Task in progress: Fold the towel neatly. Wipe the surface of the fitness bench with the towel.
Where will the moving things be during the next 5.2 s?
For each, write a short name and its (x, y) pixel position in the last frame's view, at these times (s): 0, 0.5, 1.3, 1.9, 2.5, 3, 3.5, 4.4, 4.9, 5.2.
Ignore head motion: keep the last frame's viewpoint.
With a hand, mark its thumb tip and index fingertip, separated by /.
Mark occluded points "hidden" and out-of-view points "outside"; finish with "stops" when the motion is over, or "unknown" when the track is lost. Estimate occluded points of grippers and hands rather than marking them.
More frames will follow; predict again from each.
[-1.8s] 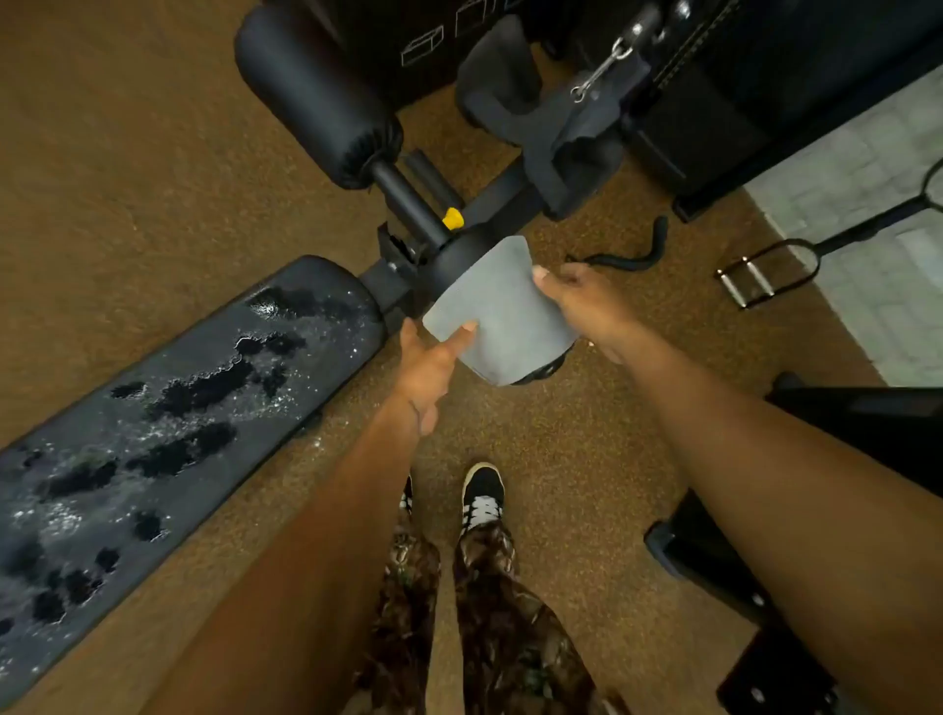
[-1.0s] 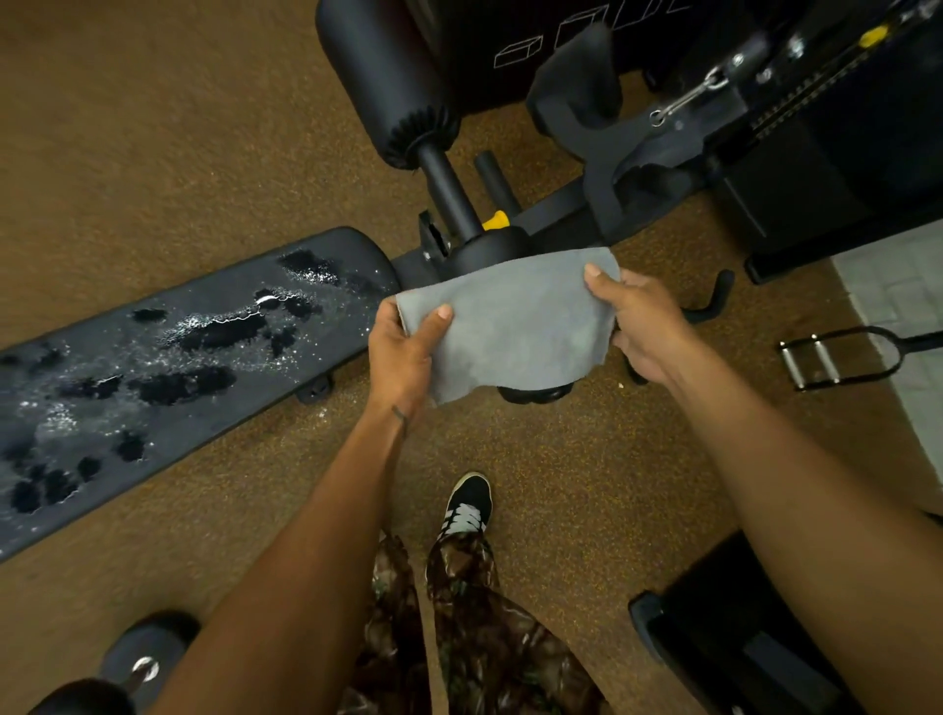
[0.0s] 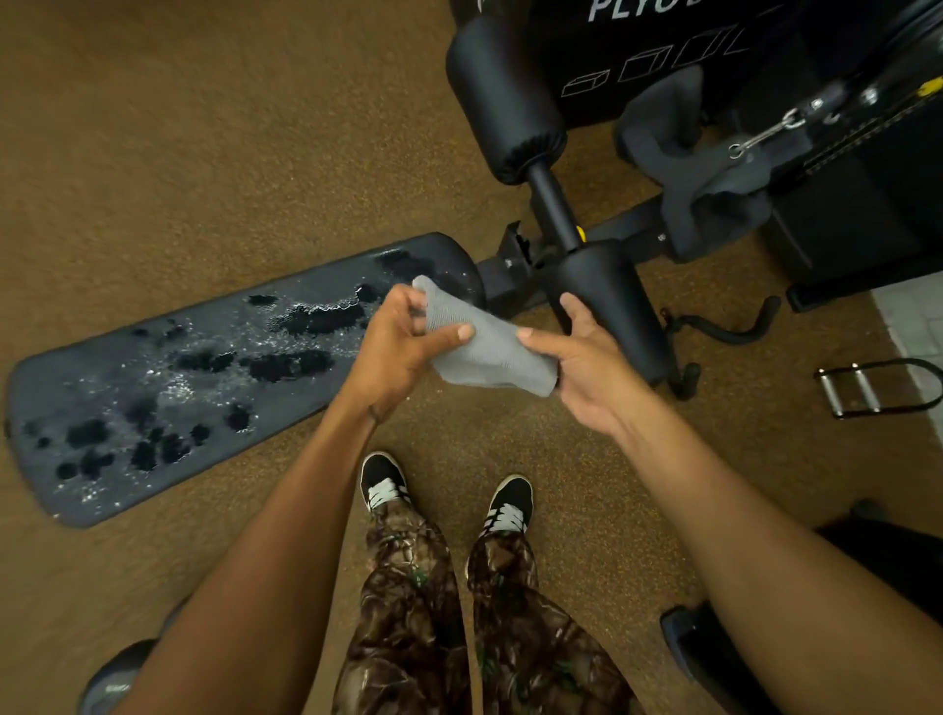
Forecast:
small gray towel: (485, 346) (426, 352) (407, 362) (411, 362) (443, 328) (436, 289) (444, 290) (446, 287) (457, 290) (441, 254)
left hand: (467, 333)/(442, 311) (398, 366)/(393, 330) (385, 360)/(371, 321) (389, 338)/(400, 342) (431, 343)/(414, 337) (411, 376)/(400, 345) (399, 361)/(375, 308) (404, 366)/(373, 308) stops
right hand: (518, 333)/(556, 295) (447, 366)/(447, 317) (424, 348)/(426, 335) (430, 327)/(421, 321) (442, 309)/(460, 269) (411, 316)/(436, 276) (415, 316)/(443, 276) (436, 299)/(443, 266) (451, 299)/(462, 270) (420, 263)/(427, 236)

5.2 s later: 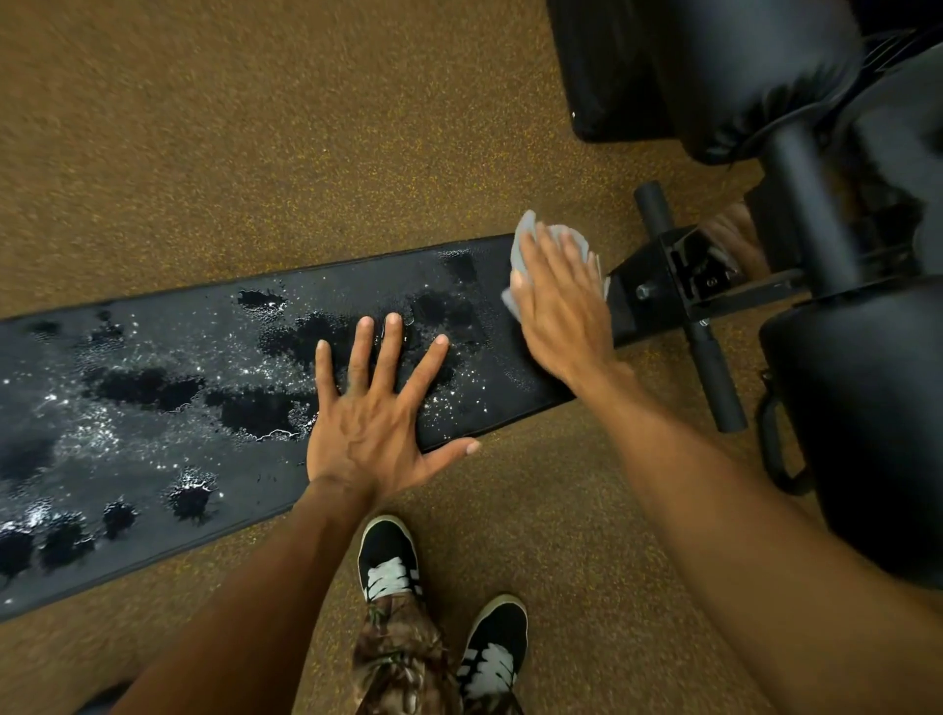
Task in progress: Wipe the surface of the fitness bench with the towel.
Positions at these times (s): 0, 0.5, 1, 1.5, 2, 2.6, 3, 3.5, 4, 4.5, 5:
small gray towel: (553, 265) (526, 259) (541, 265) (530, 262) (538, 273) (556, 299) (569, 368) (527, 307) (516, 309) (552, 337) (566, 341)
left hand: (477, 441)/(435, 337) (477, 441)/(435, 336) (478, 442)/(436, 336) (476, 441)/(434, 336) (475, 442)/(434, 336) (475, 444)/(434, 335) (476, 453)/(432, 336) (476, 453)/(432, 335) (476, 452)/(431, 335) (476, 459)/(417, 332) (477, 459)/(418, 331)
right hand: (520, 275)/(531, 235) (497, 271)/(499, 233) (519, 265)/(533, 221) (512, 257)/(529, 219) (521, 266)/(537, 229) (536, 284)/(555, 251) (570, 352)/(585, 317) (479, 364)/(517, 295) (464, 374)/(498, 297) (561, 386)/(548, 323) (557, 391)/(560, 330)

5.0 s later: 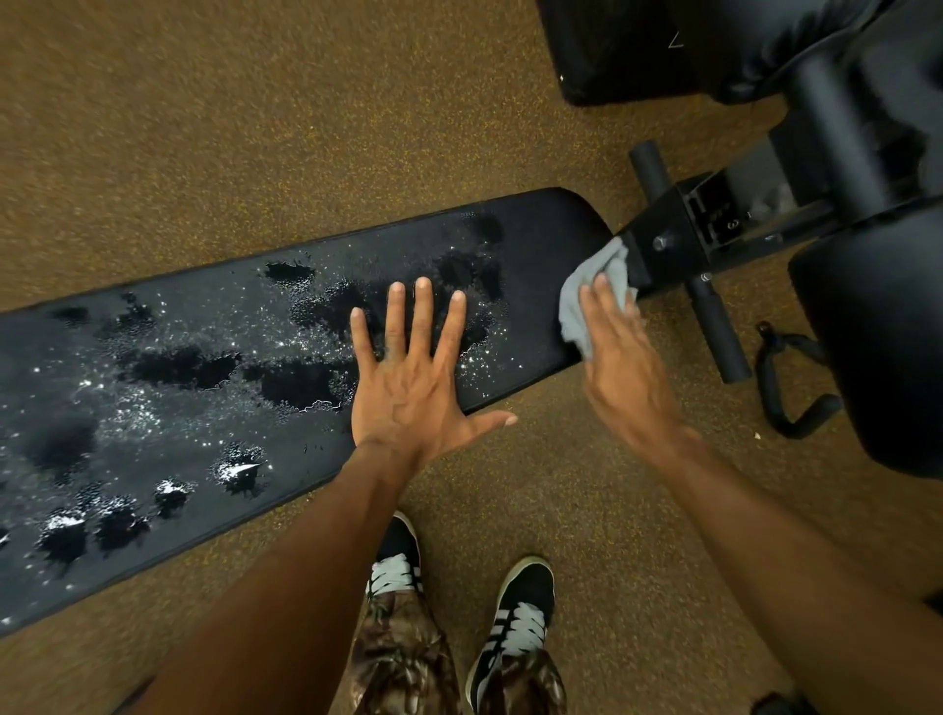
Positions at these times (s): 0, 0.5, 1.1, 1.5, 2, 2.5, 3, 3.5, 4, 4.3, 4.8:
small gray towel: (594, 293) (542, 316) (644, 248) (559, 284) (528, 302) (499, 353) (524, 315) (495, 361) (507, 357) (551, 321) (518, 277)
left hand: (519, 412)/(449, 292) (492, 382)/(449, 295) (455, 423)/(414, 336) (463, 434)/(415, 332) (465, 435)/(414, 331) (469, 444)/(414, 331) (469, 442)/(415, 332) (472, 334)/(448, 316) (485, 309)/(490, 307) (444, 300)/(439, 273) (461, 383)/(423, 312)
right hand: (588, 344)/(586, 283) (517, 372)/(539, 305) (650, 241)/(664, 207) (523, 330)/(546, 265) (496, 350)/(507, 288) (461, 372)/(471, 297) (518, 291)/(537, 251) (497, 313)/(516, 304) (504, 358)/(489, 335) (569, 287)/(569, 273) (483, 324)/(481, 265)

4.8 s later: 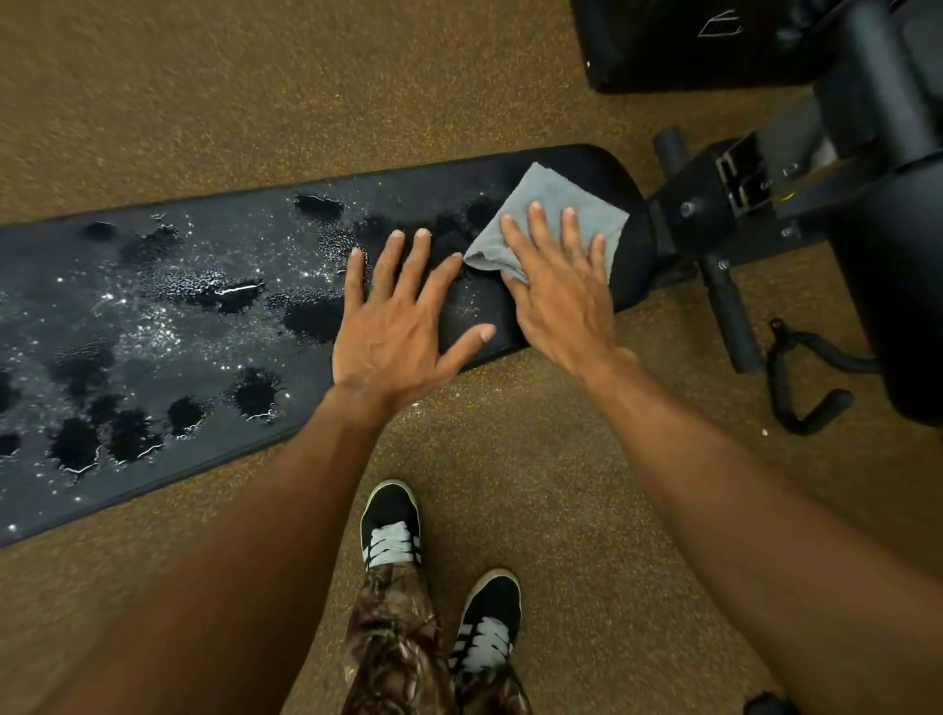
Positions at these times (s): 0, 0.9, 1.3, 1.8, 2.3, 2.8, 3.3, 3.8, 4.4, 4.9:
small gray towel: (547, 226) (575, 205) (513, 205) (491, 200) (494, 225) (497, 222) (485, 235) (498, 215) (493, 290) (489, 303)
left hand: (485, 325)/(449, 255) (503, 359)/(450, 250) (497, 360)/(437, 250) (480, 370)/(419, 250) stops
right hand: (509, 272)/(511, 213) (571, 255)/(560, 193) (529, 250)/(503, 190) (511, 244)/(478, 194) (511, 268)/(479, 222) (505, 261)/(481, 215) (498, 272)/(477, 221) (504, 251)/(494, 199) (517, 323)/(491, 277) (497, 346)/(481, 288)

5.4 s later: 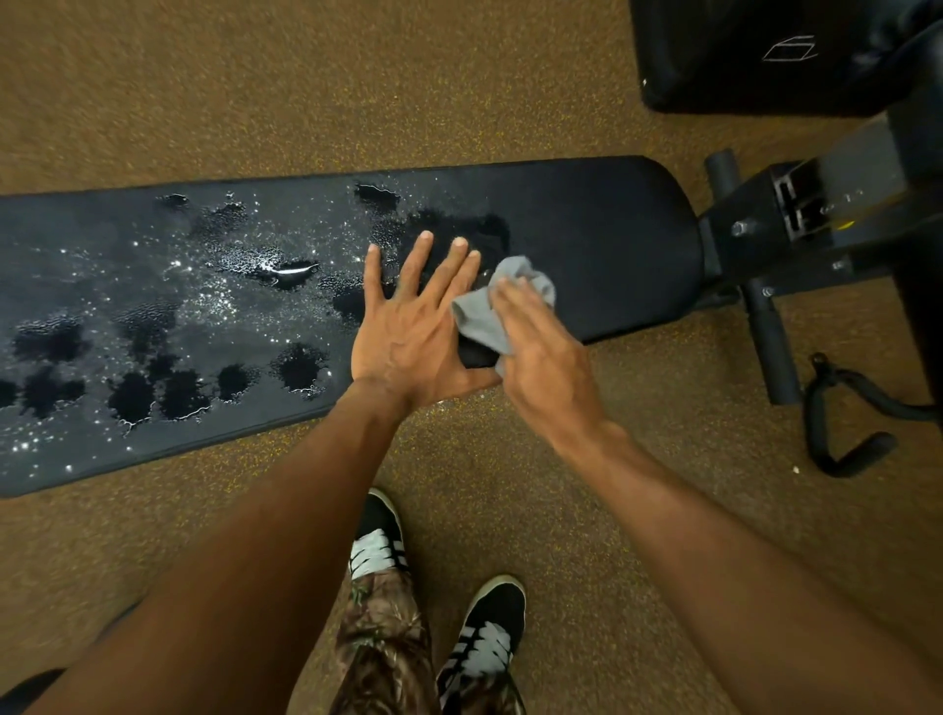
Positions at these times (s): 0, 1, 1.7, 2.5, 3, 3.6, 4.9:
small gray towel: (502, 304) (504, 293) (500, 328) (532, 294) (520, 253) (527, 276) (519, 175)
left hand: (516, 363)/(466, 248) (510, 358)/(465, 249) (494, 378)/(443, 264) stops
right hand: (511, 349)/(503, 289) (492, 341)/(491, 278) (511, 261)/(548, 242) (482, 306)/(535, 254) (483, 257)/(498, 211) (502, 294)/(500, 246) (507, 181)/(509, 148)

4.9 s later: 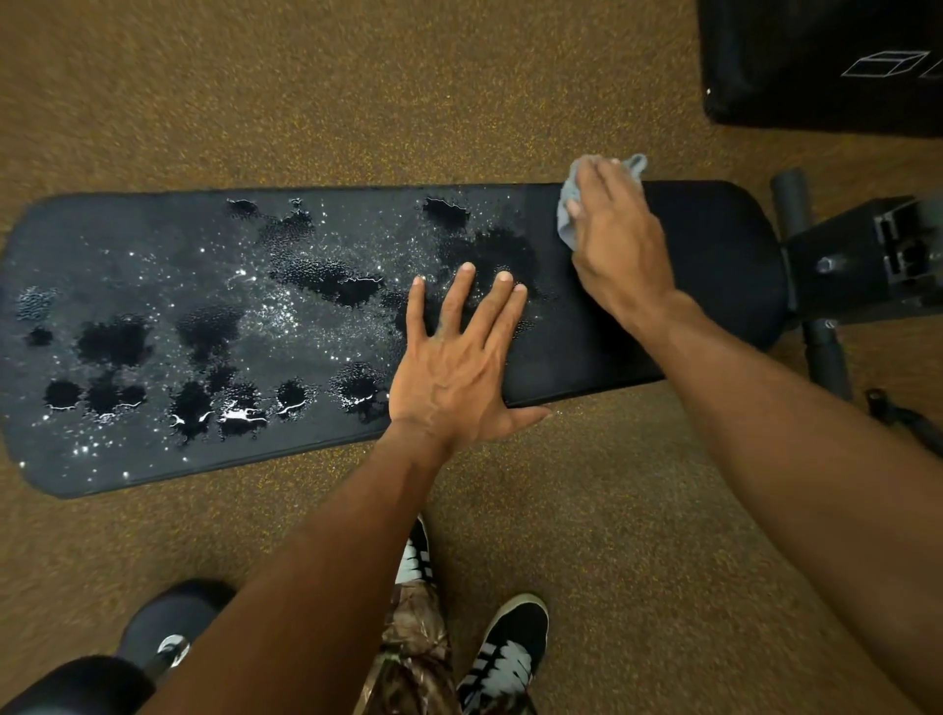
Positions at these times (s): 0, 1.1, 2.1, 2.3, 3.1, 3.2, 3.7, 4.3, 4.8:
small gray towel: (597, 198) (573, 228) (588, 262) (548, 289) (597, 318) (579, 314) (543, 327) (546, 362) (539, 360)
left hand: (551, 408)/(508, 285) (555, 407)/(504, 285) (555, 406)/(490, 283) (557, 400)/(489, 281) (541, 413)/(485, 292) (540, 409)/(488, 290) (535, 394)/(491, 290) (536, 400)/(488, 290) (501, 419)/(452, 302)
right hand: (585, 203)/(587, 168) (568, 242)/(565, 198) (581, 272)/(583, 231) (534, 319)/(530, 277) (585, 344)/(589, 299) (550, 337)/(556, 296) (526, 353)/(530, 308) (528, 401)/(519, 356) (515, 400)/(511, 355)

